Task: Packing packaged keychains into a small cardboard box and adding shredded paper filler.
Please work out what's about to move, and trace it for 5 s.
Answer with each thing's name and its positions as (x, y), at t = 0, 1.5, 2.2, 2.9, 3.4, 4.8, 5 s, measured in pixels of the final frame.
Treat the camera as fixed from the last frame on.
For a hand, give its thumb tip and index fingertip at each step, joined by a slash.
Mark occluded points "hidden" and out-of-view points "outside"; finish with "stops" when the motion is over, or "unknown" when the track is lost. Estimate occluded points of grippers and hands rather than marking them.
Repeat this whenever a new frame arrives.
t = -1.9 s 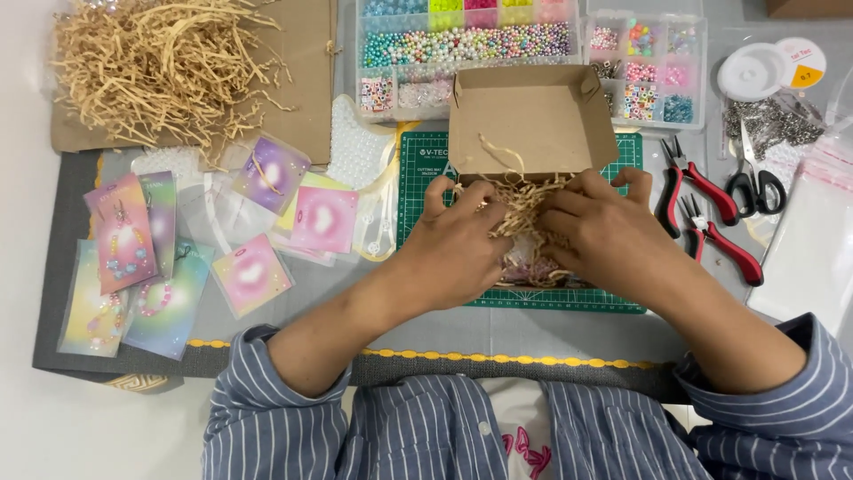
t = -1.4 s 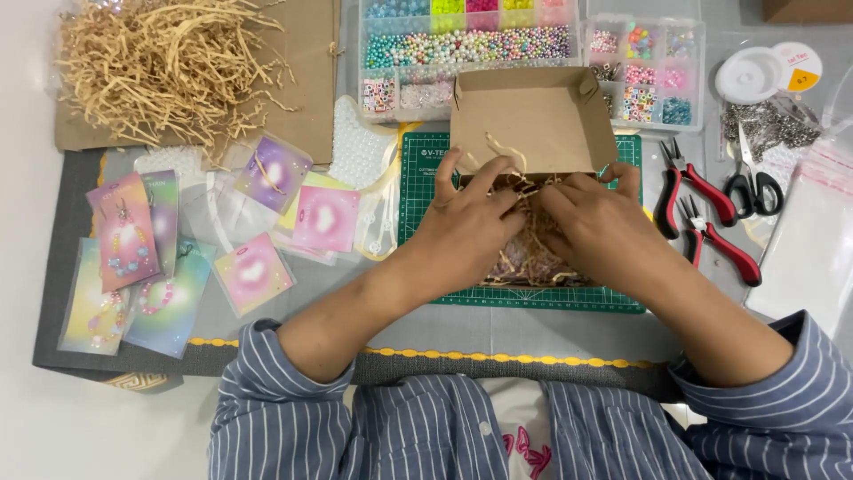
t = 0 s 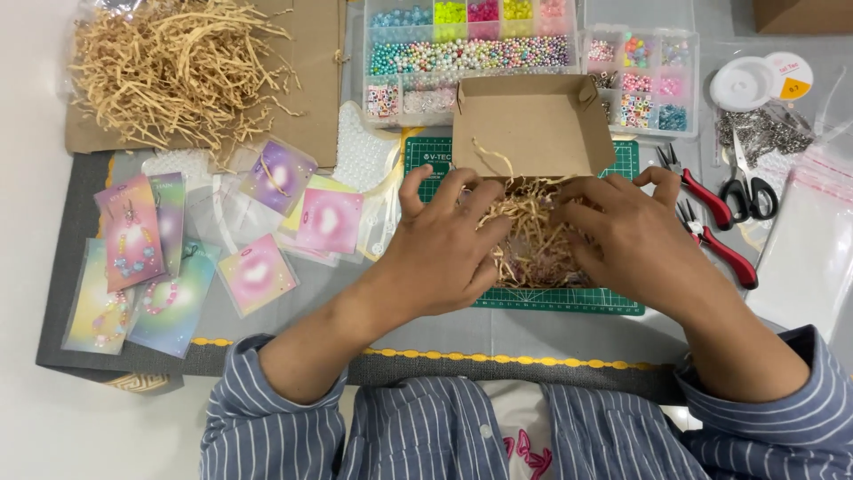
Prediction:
left hand: (488, 256)/(496, 230) (491, 212)/(493, 211) (496, 220)/(513, 210) (484, 231)/(508, 219) (473, 245)/(493, 245) (373, 206)/(390, 195) (431, 177)/(431, 150)
right hand: (579, 235)/(566, 230) (554, 219)/(521, 223) (568, 213)/(545, 203) (542, 244)/(541, 222) (584, 244)/(551, 251) (641, 180)/(632, 177) (616, 184)/(608, 179)

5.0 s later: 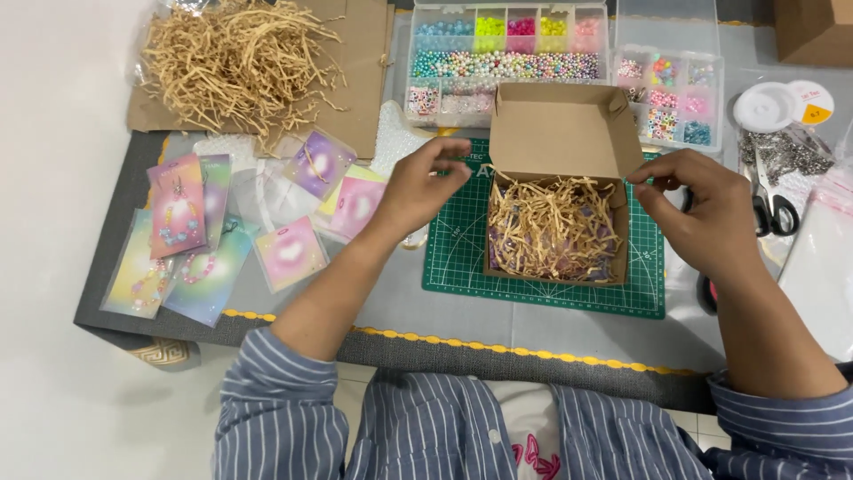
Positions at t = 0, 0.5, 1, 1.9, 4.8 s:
bunch of tan shredded paper: (553, 229) (550, 229) (546, 240) (531, 241) (531, 241)
left hand: (467, 171)/(468, 147) (506, 183)/(513, 175) (515, 200)/(524, 191) (200, 51)/(190, 23) (253, 32)/outside
right hand: (644, 186)/(636, 181) (574, 182)/(569, 177) (540, 211)/(537, 206) outside unknown

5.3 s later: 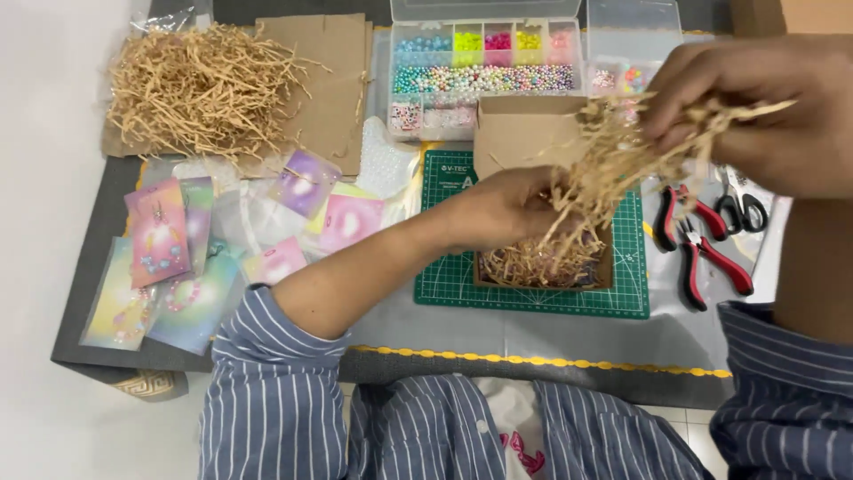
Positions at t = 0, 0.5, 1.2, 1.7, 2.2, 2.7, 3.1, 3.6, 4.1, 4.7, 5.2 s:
handful of tan shredded paper: (620, 160) (548, 221) (557, 230) (559, 229) (563, 227) (561, 218) (557, 223) (564, 225) (556, 229) stops
left hand: (579, 228)/(584, 201) (464, 216)/(484, 168) (535, 228)/(533, 214) (546, 227)/(534, 215) (533, 236)/(537, 221) (508, 232)/(509, 223) (530, 251)/(539, 228) (521, 265)/(542, 237) (512, 271)/(539, 266) (539, 211)/(547, 155) (526, 262)/(547, 240)
right hand: (667, 132)/(651, 133) (601, 219)/(575, 184) (598, 235)/(582, 208) (586, 233)/(578, 203) (570, 241)/(580, 195) (606, 203)/(608, 205) (579, 232)/(563, 228) (603, 300)/(595, 281) (598, 268)/(581, 269) (586, 186)/(589, 169) (578, 259)/(568, 247)

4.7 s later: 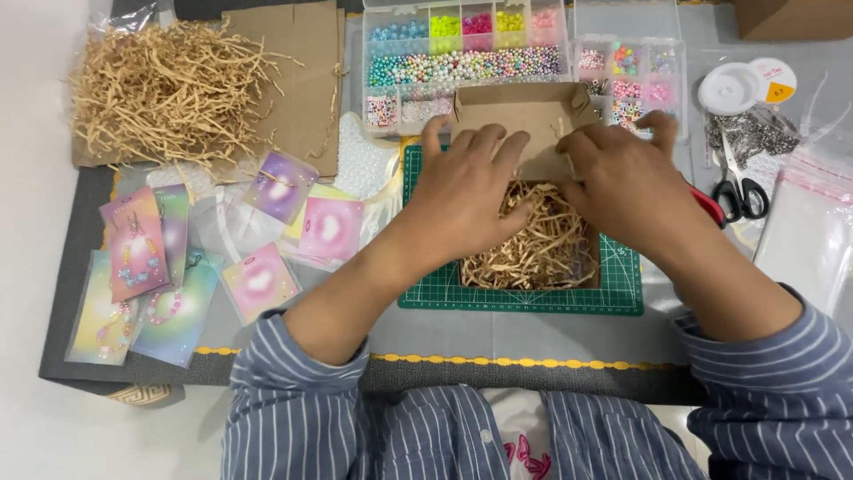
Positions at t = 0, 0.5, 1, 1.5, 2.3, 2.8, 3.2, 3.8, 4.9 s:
left hand: (517, 208)/(524, 148) (505, 263)/(527, 238) (495, 254)/(513, 229) (480, 254)/(491, 253) (479, 248)/(515, 202) (514, 244)/(531, 215) (503, 252)/(530, 227) (473, 232)/(473, 184) (444, 201)/(471, 198)
right hand: (569, 177)/(572, 159) (561, 256)/(551, 244) (605, 242)/(565, 228) (549, 240)/(535, 226) (613, 237)/(612, 227) (615, 244)/(614, 229) (557, 228)/(556, 225) (555, 243)/(528, 207) (547, 197)/(515, 189)

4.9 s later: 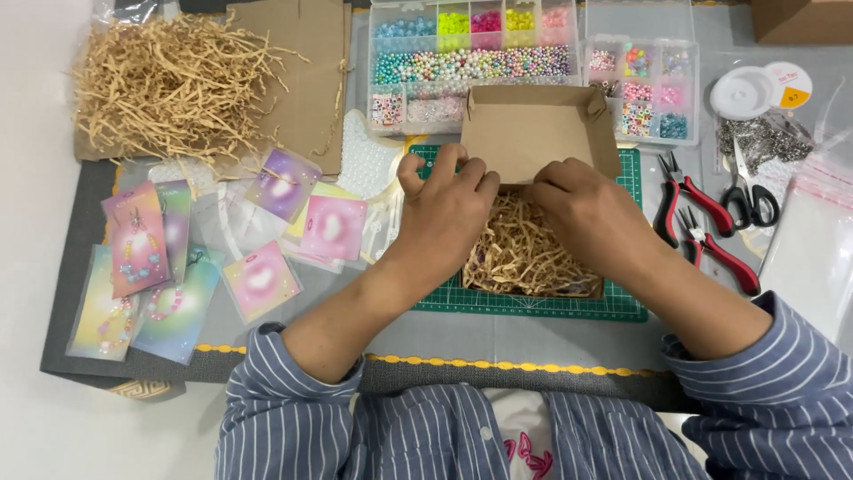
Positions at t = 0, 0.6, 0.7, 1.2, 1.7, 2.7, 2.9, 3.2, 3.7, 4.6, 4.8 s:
small brown cardboard box with hinged lid: (536, 196) (536, 196) (536, 196) (536, 196) (536, 196) (536, 196) (535, 194) (534, 191) (528, 228) (524, 254) (529, 258)
left hand: (449, 203)/(477, 201) (441, 236)/(484, 197) (459, 240)/(491, 216) (464, 238)/(491, 220) (465, 237)/(461, 181) (477, 226)/(512, 172) (471, 130)/(457, 104) (465, 142)/(461, 109) (443, 198)/(451, 166) (444, 244)/(446, 186) (446, 270)/(459, 200)
right hand: (554, 201)/(521, 193) (593, 280)/(583, 235) (578, 277)/(570, 253) (589, 246)/(586, 231) (532, 190)/(535, 155) (624, 143)/(618, 133) (617, 120)/(624, 116) (622, 144)/(623, 112) (628, 214)/(630, 179) (606, 242)/(620, 207) (618, 251)/(603, 225)

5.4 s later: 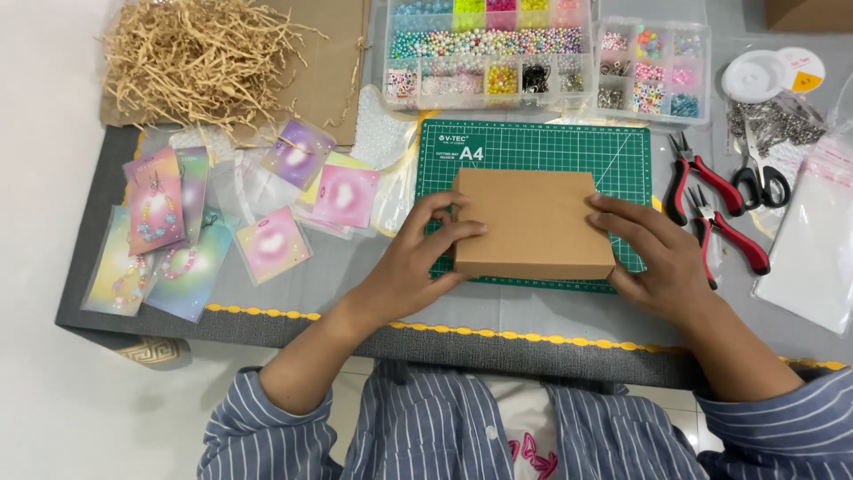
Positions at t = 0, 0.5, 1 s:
right hand: (621, 253)/(593, 220) (626, 244)/(592, 237) (617, 250)/(594, 241)

